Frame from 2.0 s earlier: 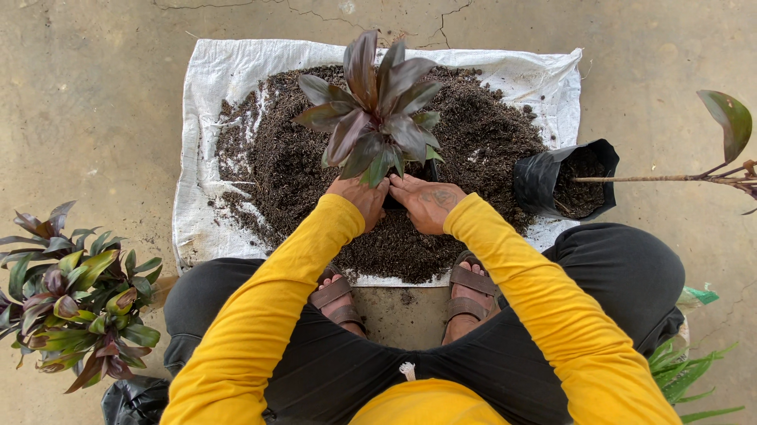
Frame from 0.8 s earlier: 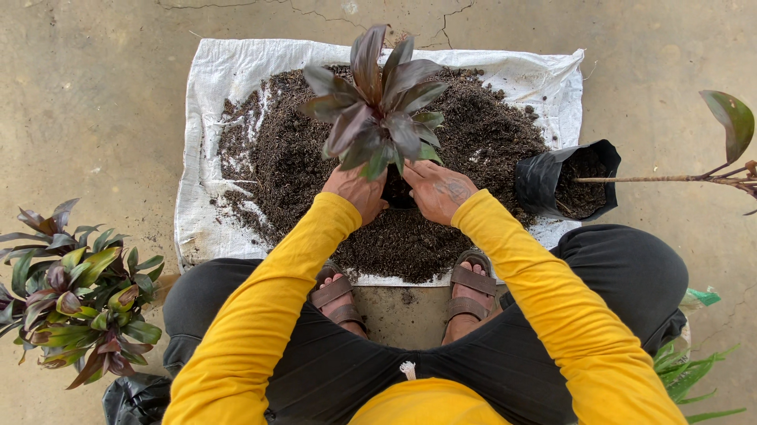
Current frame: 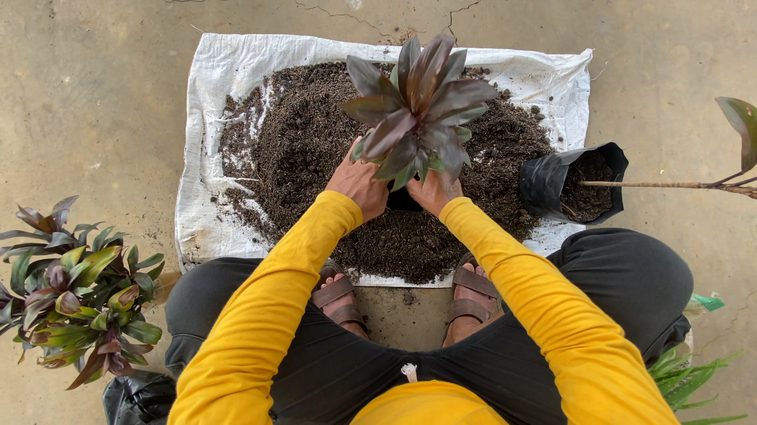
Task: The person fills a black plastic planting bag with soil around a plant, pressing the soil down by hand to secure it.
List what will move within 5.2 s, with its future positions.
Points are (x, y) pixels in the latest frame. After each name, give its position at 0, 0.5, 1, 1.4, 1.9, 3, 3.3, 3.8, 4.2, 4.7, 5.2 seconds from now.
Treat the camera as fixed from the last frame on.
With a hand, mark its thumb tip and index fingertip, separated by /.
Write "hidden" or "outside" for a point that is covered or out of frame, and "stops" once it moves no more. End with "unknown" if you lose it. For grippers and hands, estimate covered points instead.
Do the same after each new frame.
purple-leaved plant in black planting bag: (410, 142) (409, 156) (404, 159) (401, 149) (395, 156) (394, 149) stops
left hand: (389, 186)/(397, 162) (396, 185)/(400, 163) (397, 181)/(400, 155) (394, 161)/(387, 127) (378, 156)/(376, 147) (374, 168)/(377, 142) (385, 164)/(382, 140) (398, 194)/(385, 190) (408, 190)/(406, 175) (401, 185)/(402, 154) (386, 178)/(381, 178)
right hand: (423, 191)/(414, 178) (426, 195)/(422, 184) (412, 184)/(411, 176) (410, 173)/(409, 170) (427, 164)/(416, 150) (428, 164)/(445, 161) (418, 163)/(417, 159) (423, 185)/(413, 188) (425, 203)/(408, 198) (407, 201)/(404, 205) (405, 217)/(404, 213)

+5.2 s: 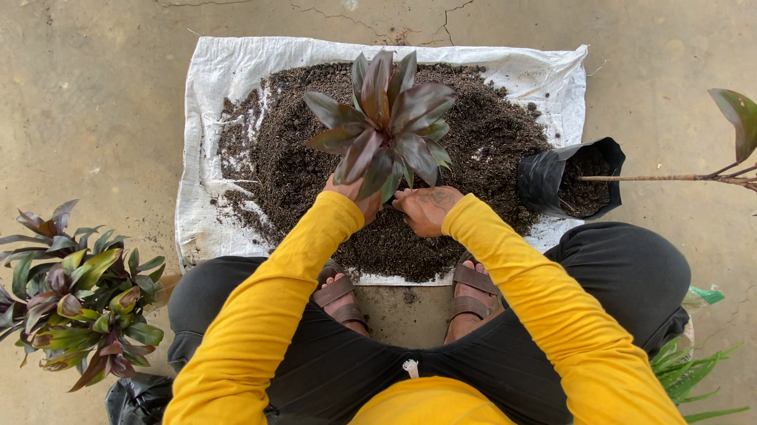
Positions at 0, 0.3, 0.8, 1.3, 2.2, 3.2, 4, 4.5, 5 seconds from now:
left hand: (385, 179)/(380, 180) (372, 179)/(360, 188) (358, 181)/(344, 191) (355, 180)/(346, 190) (355, 175)/(349, 185) (357, 170)/(353, 169) (365, 159)/(357, 135) (374, 169)/(362, 139) (369, 167)/(362, 153)
right hand: (404, 218)/(403, 214) (408, 191)/(412, 184) (406, 205)/(385, 197) (407, 205)/(386, 198) (423, 202)/(395, 185) (427, 163)/(419, 155) (415, 176)/(419, 178) (410, 191)/(407, 189) (400, 207)/(392, 194)

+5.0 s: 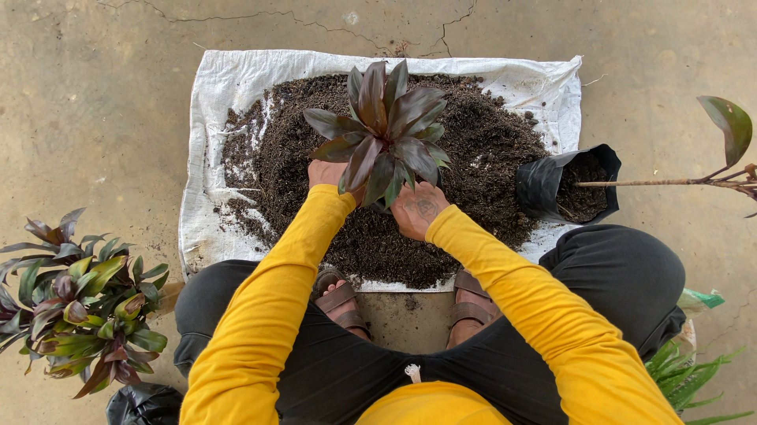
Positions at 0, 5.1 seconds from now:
right hand: (399, 214)/(391, 202) (418, 203)/(401, 186)

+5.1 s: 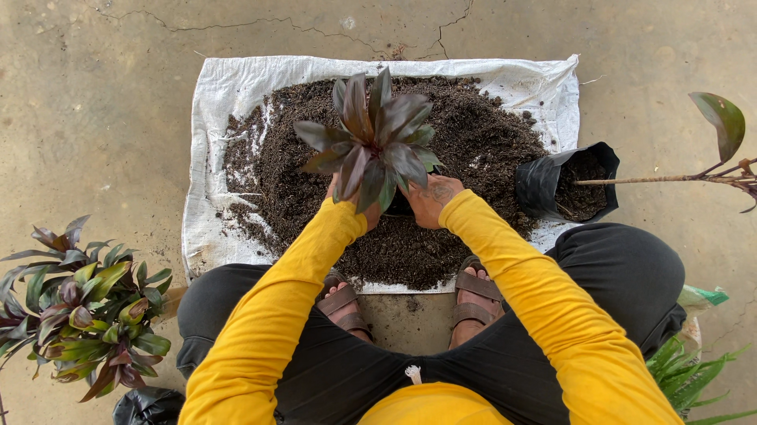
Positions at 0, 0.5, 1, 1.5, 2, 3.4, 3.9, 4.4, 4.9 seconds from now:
left hand: (371, 180)/(370, 164) (390, 218)/(390, 183) (396, 229)/(393, 196) (381, 196)/(384, 206) (365, 192)/(353, 189) (336, 190)/(317, 188) (352, 193)/(338, 202) (313, 173)/(314, 180) (373, 187)/(367, 193)
right hand: (416, 205)/(399, 188) (418, 216)/(398, 192) (410, 213)/(417, 208) (401, 220)/(406, 219) (458, 168)/(455, 174) (433, 172)/(436, 160) (429, 182)/(435, 177) (468, 142)/(471, 139) (432, 173)/(433, 176)

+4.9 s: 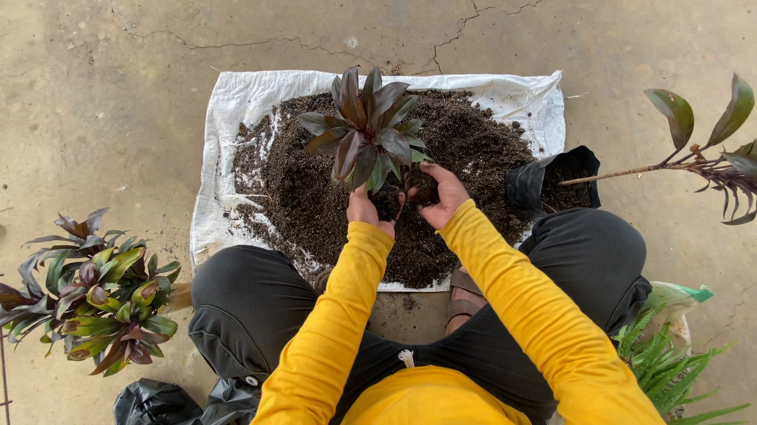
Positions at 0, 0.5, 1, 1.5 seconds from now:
left hand: (366, 177)/(362, 186) (376, 184)/(375, 185) (367, 183)/(372, 178) (366, 176)/(371, 166)

